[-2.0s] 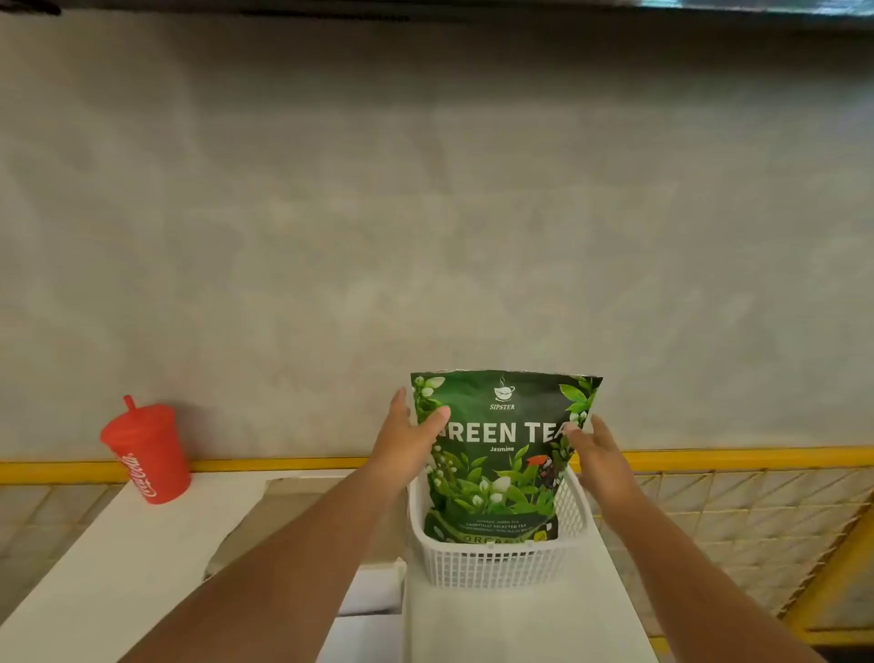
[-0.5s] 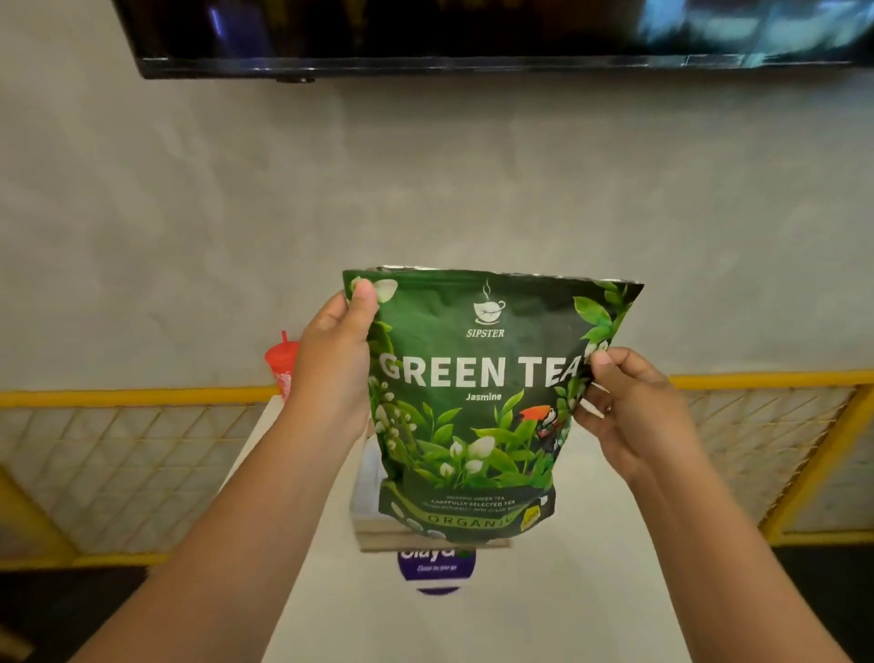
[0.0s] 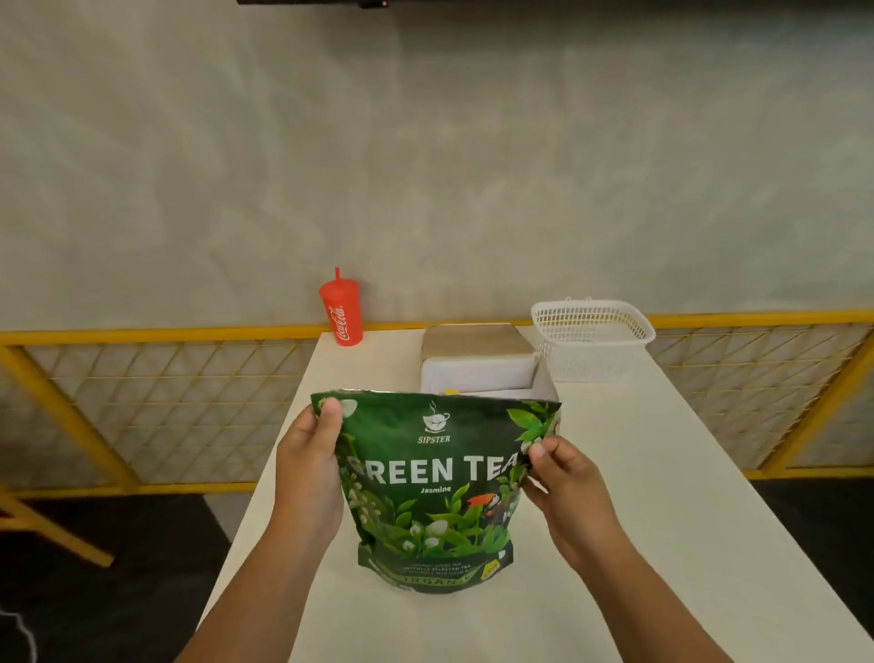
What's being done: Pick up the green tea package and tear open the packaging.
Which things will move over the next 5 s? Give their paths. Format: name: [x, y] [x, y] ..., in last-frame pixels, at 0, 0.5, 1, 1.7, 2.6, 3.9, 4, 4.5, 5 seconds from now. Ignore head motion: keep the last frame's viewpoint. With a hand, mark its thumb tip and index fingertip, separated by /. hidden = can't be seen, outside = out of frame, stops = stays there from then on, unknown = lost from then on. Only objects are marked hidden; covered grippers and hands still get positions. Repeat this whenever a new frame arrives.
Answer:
green tea pouch: [434, 485] [415, 516] [402, 502] [399, 512] [431, 496] [408, 487] [404, 483] [394, 473] [396, 480]
left hand: [339, 398]/[358, 391] [343, 437]/[301, 412] [442, 511]/[388, 427] [397, 441]/[403, 460] [401, 374]/[407, 405] [342, 365]/[357, 382] [336, 364]/[351, 380] [323, 363]/[333, 379] [375, 392]/[325, 349]
right hand: [528, 447]/[515, 457] [503, 447]/[489, 439] [463, 447]/[444, 465] [409, 439]/[407, 459] [435, 402]/[435, 426] [465, 455]/[450, 453] [472, 459]/[451, 451] [488, 460]/[462, 453] [460, 447]/[410, 457]

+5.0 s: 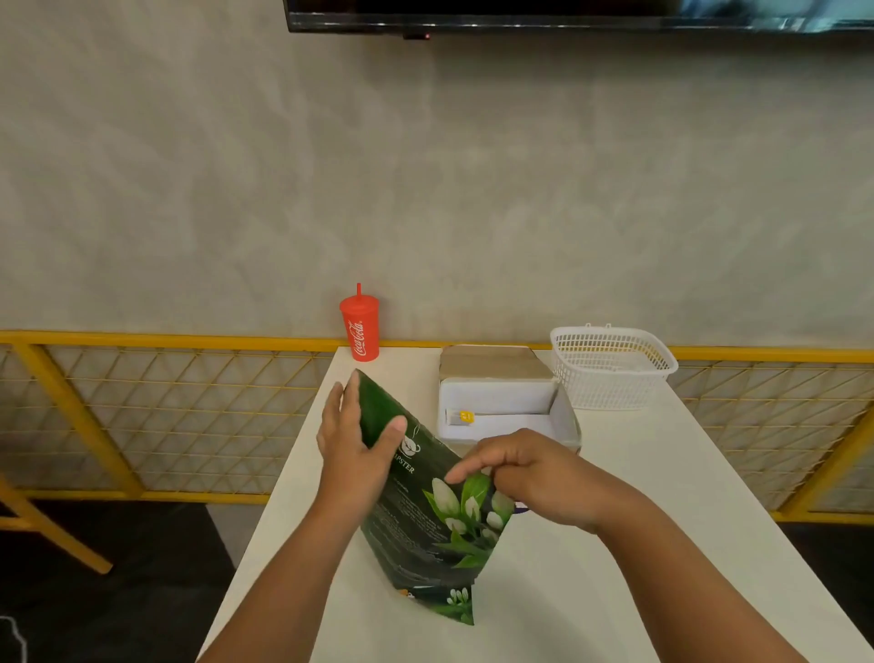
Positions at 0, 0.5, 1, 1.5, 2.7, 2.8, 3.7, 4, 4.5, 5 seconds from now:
green tea pouch: [423, 503] [433, 518] [427, 509] [424, 518] [422, 520] [418, 520] [400, 511] [394, 510] [424, 541] [403, 546]
left hand: [403, 411]/[354, 365] [453, 544]/[445, 445] [394, 456]/[414, 463] [403, 376]/[412, 407] [397, 380]/[410, 401] [393, 377]/[406, 397] [368, 370]/[382, 392] [355, 368]/[372, 389] [404, 390]/[384, 373] [426, 443]/[399, 465]
right hand: [490, 473]/[441, 481] [406, 456]/[403, 461] [421, 438]/[401, 432] [458, 437]/[454, 451] [468, 478]/[466, 469] [472, 481]/[469, 473] [490, 515]/[477, 502] [494, 528]/[481, 518] [417, 423]/[411, 440] [402, 429]/[395, 451]

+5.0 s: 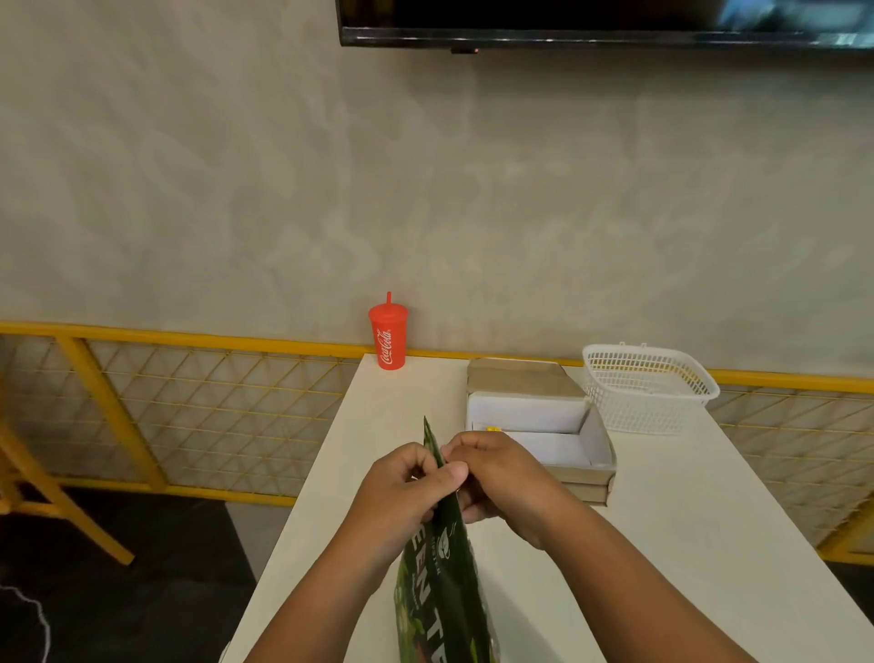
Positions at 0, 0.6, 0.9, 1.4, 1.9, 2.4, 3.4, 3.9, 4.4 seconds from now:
green tea pouch: [442, 574] [441, 574] [444, 582] [447, 591] [446, 598] [448, 593] [444, 572] [450, 565] [443, 555]
left hand: [468, 466]/[440, 488] [470, 469]/[449, 500] [446, 472]/[455, 510] [456, 472]/[460, 509] [447, 513]/[459, 552] [451, 502]/[453, 544] [446, 491]/[457, 530] [460, 494]/[476, 529] [440, 449]/[455, 487]
right hand: [442, 448]/[435, 472] [448, 471]/[446, 474] [444, 459]/[444, 481] [449, 513]/[443, 539] [447, 509]/[453, 537] [451, 552]/[446, 565] [452, 510]/[462, 539] [461, 509]/[459, 522] [443, 453]/[438, 496]

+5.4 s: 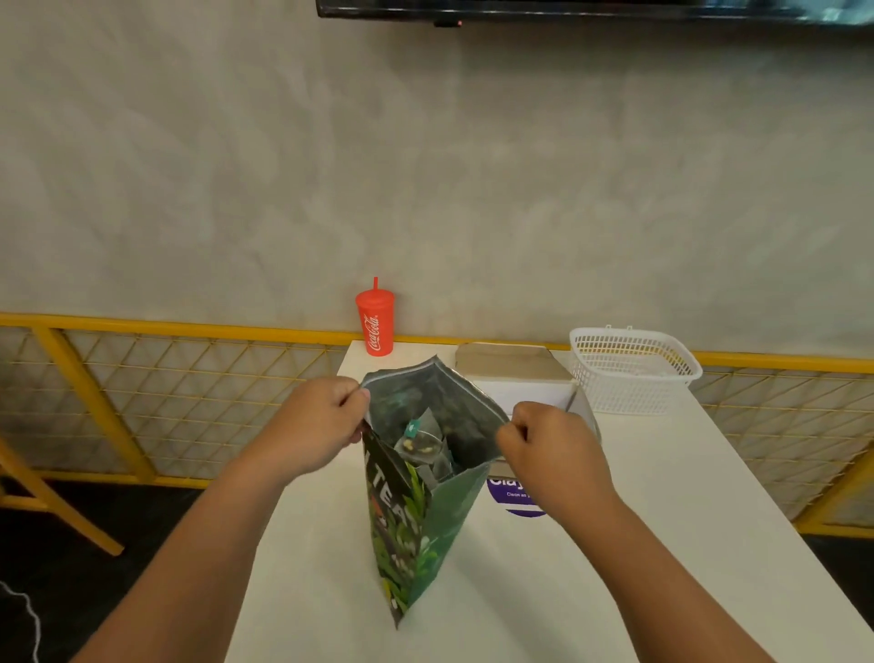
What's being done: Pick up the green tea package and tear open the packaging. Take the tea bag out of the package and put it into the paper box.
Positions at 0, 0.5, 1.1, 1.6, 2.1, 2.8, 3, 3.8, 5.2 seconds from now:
green tea pouch: [423, 472] [414, 475] [413, 460] [423, 469] [420, 476] [409, 494] [411, 478] [410, 495] [394, 602]
white-lined cardboard box: [526, 396] [526, 396] [526, 396] [526, 396] [526, 396] [526, 396] [526, 396] [531, 448] [559, 578]
left hand: [362, 384]/[357, 421] [409, 375]/[399, 382] [400, 400]/[389, 408] [376, 444]/[401, 421] [375, 471]/[395, 400] [372, 492]/[382, 419] [369, 475]/[380, 404] [354, 492]/[375, 421] [338, 607]/[368, 542]
right hand: [502, 414]/[509, 440] [405, 569]/[422, 563] [404, 513]/[387, 498] [405, 511]/[403, 469] [443, 525]/[435, 513] [446, 571]/[423, 551] [492, 493]/[476, 458] [541, 480]/[517, 462] [404, 637]/[382, 609]

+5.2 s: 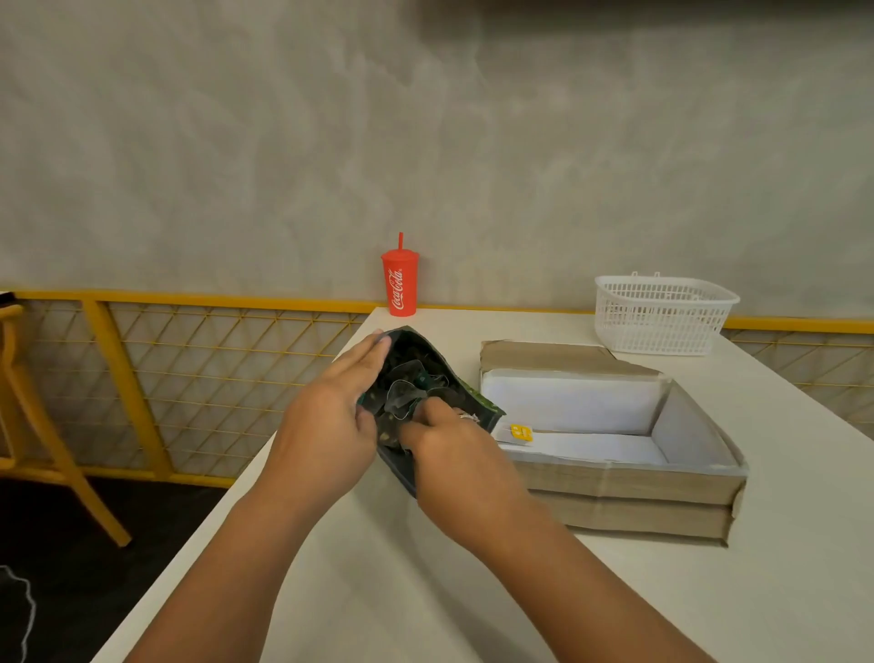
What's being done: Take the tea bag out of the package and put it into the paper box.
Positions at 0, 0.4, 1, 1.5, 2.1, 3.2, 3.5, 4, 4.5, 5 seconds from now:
green tea pouch: [414, 396] [414, 371] [416, 329] [408, 348] [420, 341] [426, 353] [412, 345] [404, 347] [394, 349] [405, 354]
pair of green-tagged tea bags: hidden hidden hidden [413, 347] [557, 325] [618, 441] stops
left hand: [354, 399]/[388, 320] [357, 363]/[386, 295] [358, 311]/[391, 279] [355, 315]/[388, 278] [370, 326]/[387, 263] [377, 336]/[407, 269] [371, 341]/[404, 270] [356, 343]/[394, 271] [349, 336]/[387, 274] [358, 335]/[393, 274]
right hand: [423, 447]/[399, 428] [403, 418]/[399, 381] [410, 365]/[398, 353] [435, 354]/[422, 342] [575, 315]/[569, 309] [535, 335]/[516, 318] [395, 361]/[378, 355] [381, 370]/[369, 360] [393, 367]/[377, 344] [438, 328]/[425, 330]

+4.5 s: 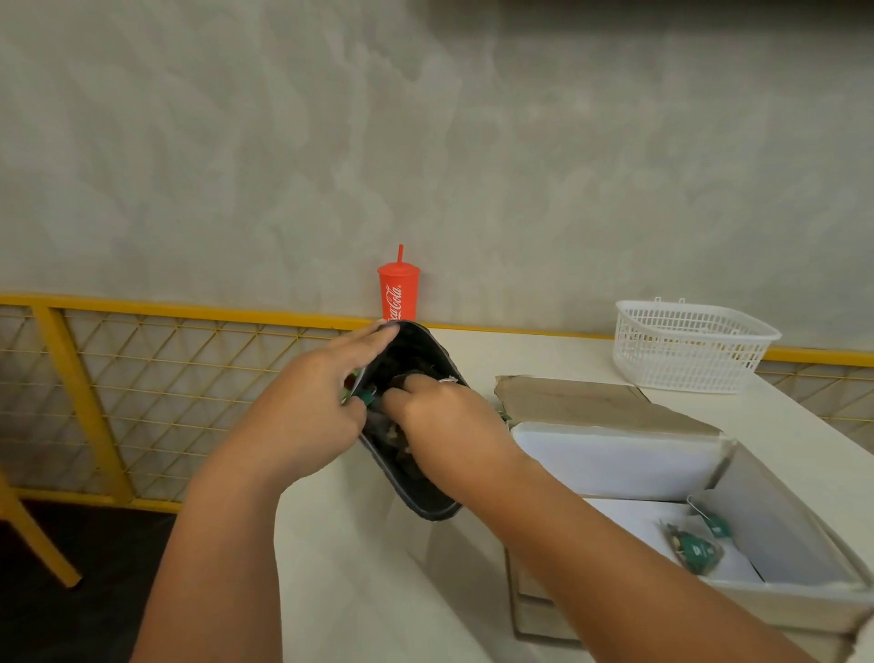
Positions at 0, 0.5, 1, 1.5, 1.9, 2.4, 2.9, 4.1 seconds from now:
green tea pouch: [410, 410] [424, 416] [427, 407] [414, 415] [431, 418] [434, 416] [439, 418] [427, 402]
mesh pyramid tea bag: hidden hidden hidden [400, 405] [539, 335] [729, 485] [747, 566] [747, 566]
left hand: [351, 390]/[403, 311] [363, 390]/[411, 311] [363, 392]/[410, 313] [360, 390]/[401, 309] [371, 392]/[413, 308] [376, 395]/[418, 306] [383, 397]/[424, 309] [373, 398]/[415, 306]
right hand: [406, 429]/[386, 398] [470, 385]/[453, 388] [395, 421]/[379, 409] [427, 442]/[403, 414] [548, 319]/[545, 318] [716, 458]/[711, 460] [758, 506]/[728, 496] [420, 435]/[414, 420]

